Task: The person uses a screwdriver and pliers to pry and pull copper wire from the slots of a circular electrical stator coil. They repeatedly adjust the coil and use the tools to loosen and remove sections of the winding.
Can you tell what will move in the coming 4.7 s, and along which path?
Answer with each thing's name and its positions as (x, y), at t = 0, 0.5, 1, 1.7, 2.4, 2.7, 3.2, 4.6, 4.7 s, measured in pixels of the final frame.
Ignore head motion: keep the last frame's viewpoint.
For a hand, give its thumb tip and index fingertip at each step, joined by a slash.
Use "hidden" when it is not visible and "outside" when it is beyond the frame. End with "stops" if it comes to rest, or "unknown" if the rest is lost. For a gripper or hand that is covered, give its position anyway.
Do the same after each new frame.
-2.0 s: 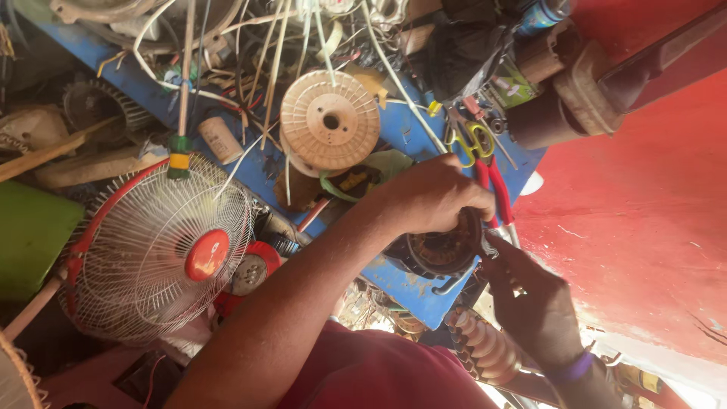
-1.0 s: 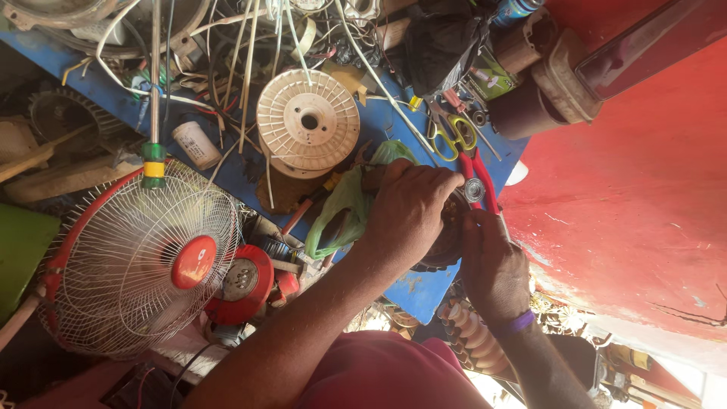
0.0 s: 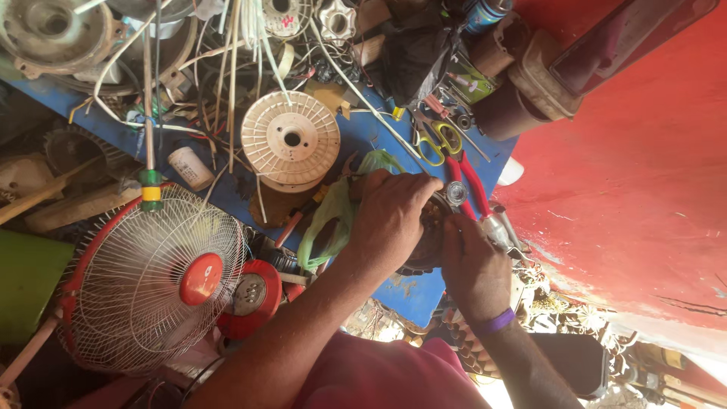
left hand: (420, 208)/(439, 185) (422, 207)/(441, 182) (419, 209)/(443, 182) (422, 207)/(444, 184) (420, 210)/(443, 188) (421, 213)/(444, 186) (420, 209)/(445, 188) (399, 209)/(432, 187) (400, 208)/(431, 181)
right hand: (451, 228)/(450, 221) (449, 223)/(449, 217) (450, 225)/(452, 217) (449, 227)/(449, 217) (447, 224)/(448, 216) (448, 228)/(448, 220) (448, 227)/(448, 221) (441, 195)/(443, 175) (435, 194)/(436, 172)

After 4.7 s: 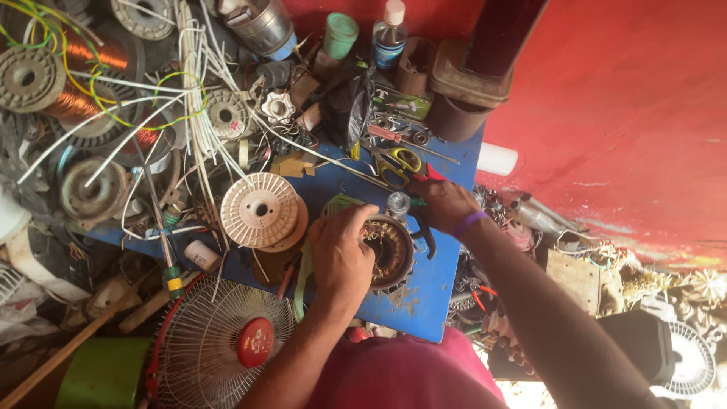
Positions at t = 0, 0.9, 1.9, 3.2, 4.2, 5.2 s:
red-handled pliers: (429, 174) (429, 174) (429, 174) (429, 174) (429, 174) (496, 302)
green-handled screwdriver: (409, 198) (419, 294) (411, 299) (402, 276) (451, 337) (462, 308)
left hand: (360, 238)/(372, 206) (409, 271)/(367, 204) (406, 269)/(370, 203) (405, 263)/(368, 204) (445, 352)/(475, 327) (437, 305)/(470, 294)
right hand: (412, 209)/(408, 189) (448, 342)/(436, 308) (428, 342)/(424, 309) (411, 305)/(408, 289) (472, 255)/(469, 246) (485, 339)/(485, 307)

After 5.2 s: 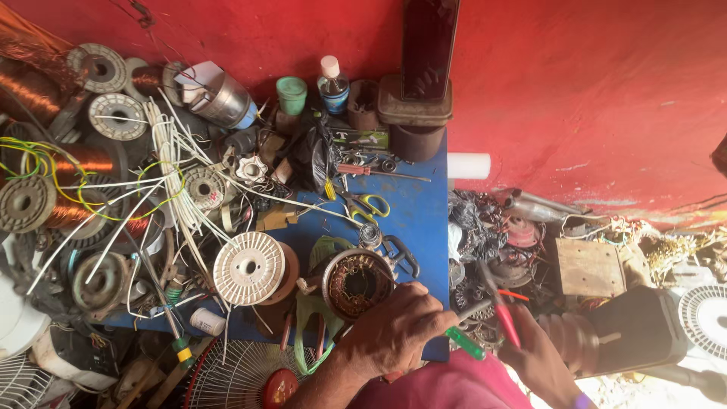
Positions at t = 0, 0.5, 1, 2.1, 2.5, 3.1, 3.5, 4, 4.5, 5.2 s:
circular motor stator with copper windings: (358, 284) (359, 288) (358, 285) (361, 283) (359, 284) (359, 284) (358, 285) (356, 286) (362, 279) (371, 291)
red-handled pliers: (503, 312) (518, 344) (493, 368) (509, 337) (505, 339) (490, 362) (493, 363) (469, 288) (415, 227) (415, 227)
green-handled screwdriver: (451, 333) (448, 333) (447, 331) (452, 334) (452, 328) (453, 327) (453, 326) (450, 326) (444, 311) (426, 310)
left hand: (431, 334)/(456, 317) (431, 328)/(449, 313) (426, 327)/(446, 318) (437, 323)/(449, 316) (429, 328)/(451, 311) (429, 317)/(450, 312) (431, 313)/(449, 309) (430, 319)/(446, 312) (437, 320)/(441, 311) (361, 283)/(342, 222)
right hand: (505, 353)/(498, 319) (509, 381)/(523, 332) (480, 384)/(492, 355) (484, 348)/(503, 327) (483, 356)/(497, 329) (477, 375)/(486, 345) (478, 377)/(481, 357) (468, 315)/(475, 289) (448, 313)/(437, 286) (433, 328)/(437, 322)

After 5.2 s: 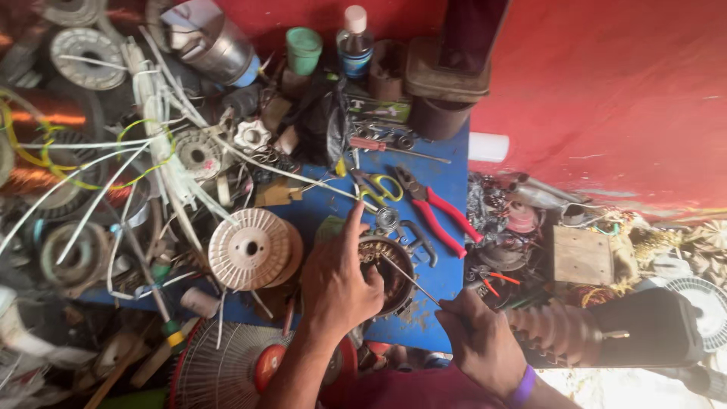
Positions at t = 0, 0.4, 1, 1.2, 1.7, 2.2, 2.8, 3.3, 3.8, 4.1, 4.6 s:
green-handled screwdriver: (432, 299) (435, 302) (433, 300) (437, 290) (429, 290) (442, 318) (428, 305) (424, 288) (431, 305) (426, 309) (423, 311)
left hand: (368, 268)/(353, 200) (378, 260)/(365, 206) (377, 263)/(363, 207) (372, 262)/(370, 215) (367, 263)/(374, 257) (382, 268)/(379, 251) (373, 263)/(372, 257) (375, 262)/(371, 260) (369, 259)/(365, 263) stops
right hand: (439, 318)/(442, 311) (452, 325)/(445, 310) (439, 320)/(438, 303) (450, 311)/(441, 291) (446, 308)/(433, 292) (455, 345)/(447, 318) (448, 345)/(436, 303) (433, 319)/(426, 291) (446, 335)/(435, 304) (437, 335)/(432, 311) (433, 337)/(433, 318)

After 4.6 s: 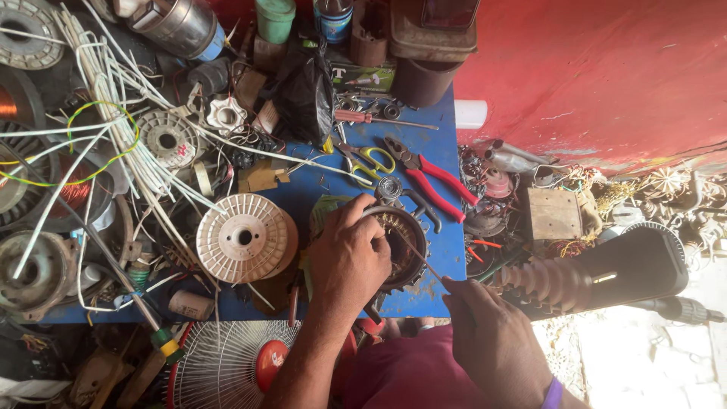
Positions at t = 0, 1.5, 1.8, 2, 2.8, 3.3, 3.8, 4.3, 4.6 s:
circular motor stator with copper windings: (389, 248) (396, 258) (401, 249) (405, 251) (402, 247) stops
green-handled screwdriver: (440, 278) (445, 187) (449, 203) stops
small thin metal blade tool: hidden hidden hidden hidden (468, 216) (426, 223) hidden hidden hidden
left hand: (377, 235)/(373, 238) (369, 231)/(384, 215) (343, 257)/(362, 234) (360, 266)/(376, 244) (415, 248)/(402, 242) (409, 254)/(396, 253) (413, 251)/(394, 252) (404, 256)/(392, 262) (404, 256)/(389, 259)
right hand: (451, 303)/(449, 285) (436, 190)/(435, 175) (448, 222)/(436, 205) (440, 210)/(432, 196) (490, 241)/(475, 236) (443, 234)/(429, 223) (446, 242)/(432, 230) (446, 248)/(423, 233) (442, 248)/(422, 239)

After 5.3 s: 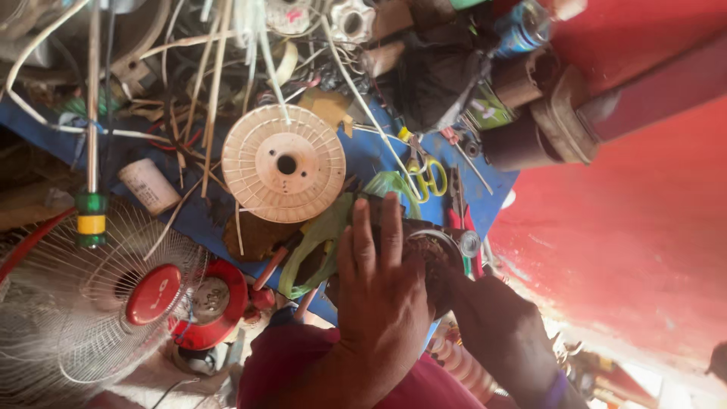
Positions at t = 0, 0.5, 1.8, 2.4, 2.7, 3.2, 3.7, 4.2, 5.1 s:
circular motor stator with copper windings: (423, 268) (430, 269) (428, 265) (430, 267) (430, 268) (427, 266) (432, 266) (438, 267) (436, 260)
left hand: (418, 267)/(407, 248) (422, 270)/(415, 262) (437, 277)/(425, 272) (433, 277)/(412, 275) (439, 274)/(406, 272) (449, 278)/(404, 268) (436, 277)/(420, 276) (451, 286)/(435, 279) (456, 285)/(437, 276)
right hand: (455, 297)/(447, 272) (463, 294)/(456, 275) (469, 297)/(466, 278) (467, 300)/(458, 272) (464, 298)/(455, 272) (458, 300)/(450, 283) (501, 298)/(499, 279) (475, 292)/(477, 271) (464, 289)/(459, 276)

